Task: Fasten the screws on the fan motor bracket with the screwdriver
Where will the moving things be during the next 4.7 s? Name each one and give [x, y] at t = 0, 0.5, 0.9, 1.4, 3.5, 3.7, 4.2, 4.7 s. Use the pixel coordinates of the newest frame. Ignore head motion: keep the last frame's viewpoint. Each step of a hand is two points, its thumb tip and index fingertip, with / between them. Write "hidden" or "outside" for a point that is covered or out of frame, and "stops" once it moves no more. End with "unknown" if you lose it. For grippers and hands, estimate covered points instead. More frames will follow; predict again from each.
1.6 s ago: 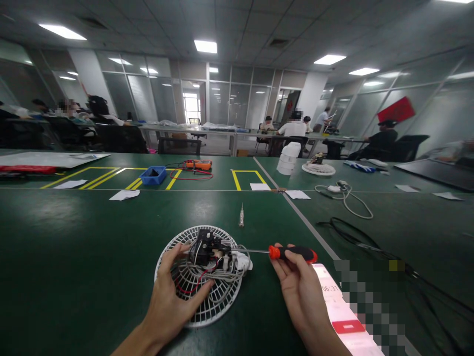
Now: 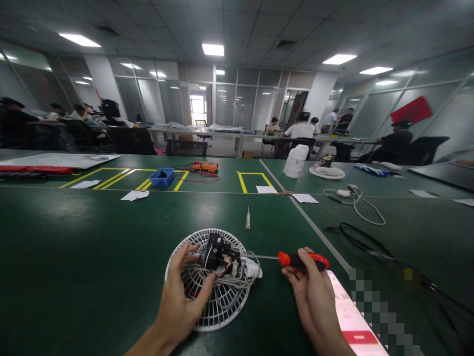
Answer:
left hand: [208, 272]/[187, 242] [203, 269]/[194, 245] [201, 267]/[202, 251] [202, 271]/[206, 257] [205, 277]/[195, 253] [206, 277]/[192, 249] [217, 266]/[207, 233] [230, 255]/[217, 224]
right hand: [297, 249]/[305, 248] [292, 247]/[301, 250] [297, 249]/[301, 246] [298, 251]/[302, 246] [295, 253]/[296, 254] [291, 250]/[295, 256] stops

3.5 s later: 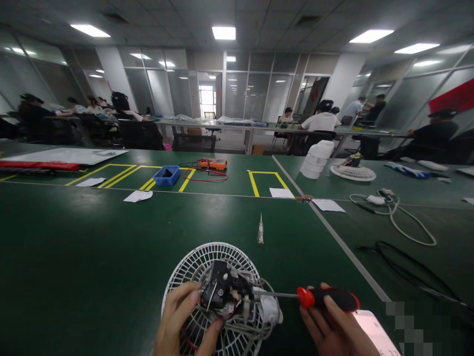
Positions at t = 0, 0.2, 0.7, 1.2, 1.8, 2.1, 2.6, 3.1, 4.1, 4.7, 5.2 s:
white fan grille with black motor: [217, 307] [216, 308] [217, 313] [216, 310] [210, 320] [209, 318] [209, 320] [209, 317] [206, 319] stops
left hand: [208, 312]/[195, 289] [210, 310]/[192, 281] [223, 301]/[212, 258] [239, 286]/[224, 244] [230, 293]/[203, 253] [226, 293]/[207, 254] [226, 289]/[221, 261] [226, 291]/[206, 242] [223, 294]/[215, 263] [226, 294]/[216, 262] [226, 294]/[219, 264]
right hand: [325, 290]/[323, 285] [320, 288]/[322, 289] [326, 288]/[327, 296] [325, 286]/[327, 297] [322, 293]/[317, 279] [325, 297]/[325, 286] [322, 292]/[322, 284] [327, 292]/[326, 284] [316, 288]/[315, 280] [311, 290]/[308, 274] [312, 289]/[310, 271]

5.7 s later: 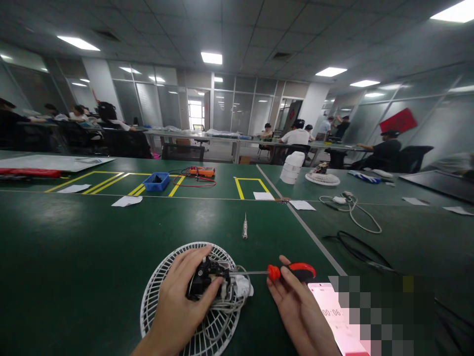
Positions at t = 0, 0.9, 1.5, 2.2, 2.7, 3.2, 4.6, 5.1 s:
left hand: [214, 276]/[210, 250] [212, 273]/[204, 252] [209, 274]/[198, 247] [209, 274]/[204, 251] [210, 277]/[203, 254] [210, 278]/[202, 256] [211, 276]/[199, 248] [215, 276]/[192, 243]

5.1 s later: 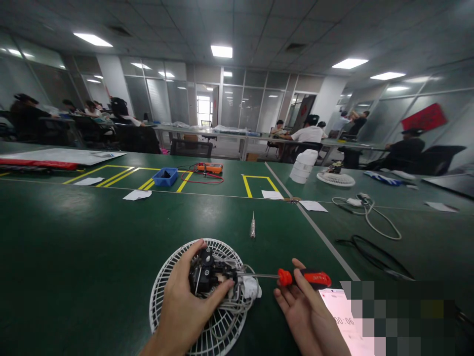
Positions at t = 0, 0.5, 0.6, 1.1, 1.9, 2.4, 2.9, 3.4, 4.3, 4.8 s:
right hand: [294, 266]/[296, 258] [296, 266]/[294, 261] [295, 265]/[293, 262] [294, 269]/[296, 261] [301, 262]/[296, 256] [303, 263]/[296, 259] [305, 270]/[300, 263] [301, 266]/[300, 267] [304, 267]/[299, 260] [301, 272]/[302, 257]

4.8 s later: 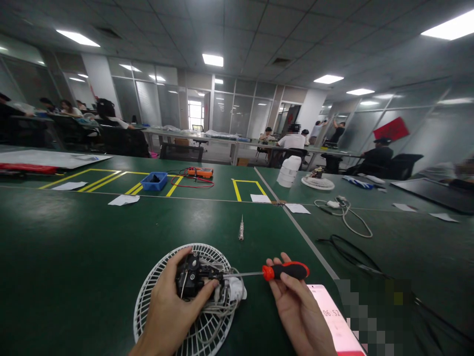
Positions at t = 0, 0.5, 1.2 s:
red and black screwdriver: [277, 272] [276, 275] [293, 293]

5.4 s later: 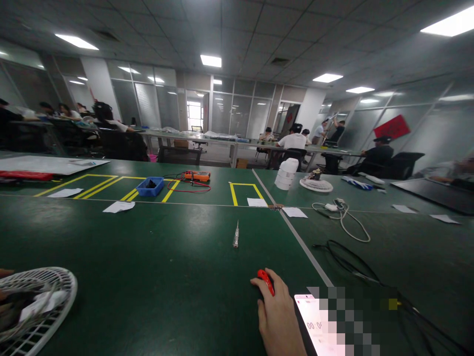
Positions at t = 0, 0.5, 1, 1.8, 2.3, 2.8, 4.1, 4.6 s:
white fan grille with black motor: hidden [30, 302] [30, 302] [30, 302] [42, 309] [50, 313] [201, 304] [200, 287]
red and black screwdriver: [268, 285] [265, 284] [268, 290] [273, 300] stops
right hand: [266, 299]/[251, 281] [256, 302]/[247, 284] [250, 302]/[239, 291] [231, 311]/[222, 300] [212, 327]/[214, 289] [219, 314]/[229, 280] [256, 288]/[245, 281] unknown

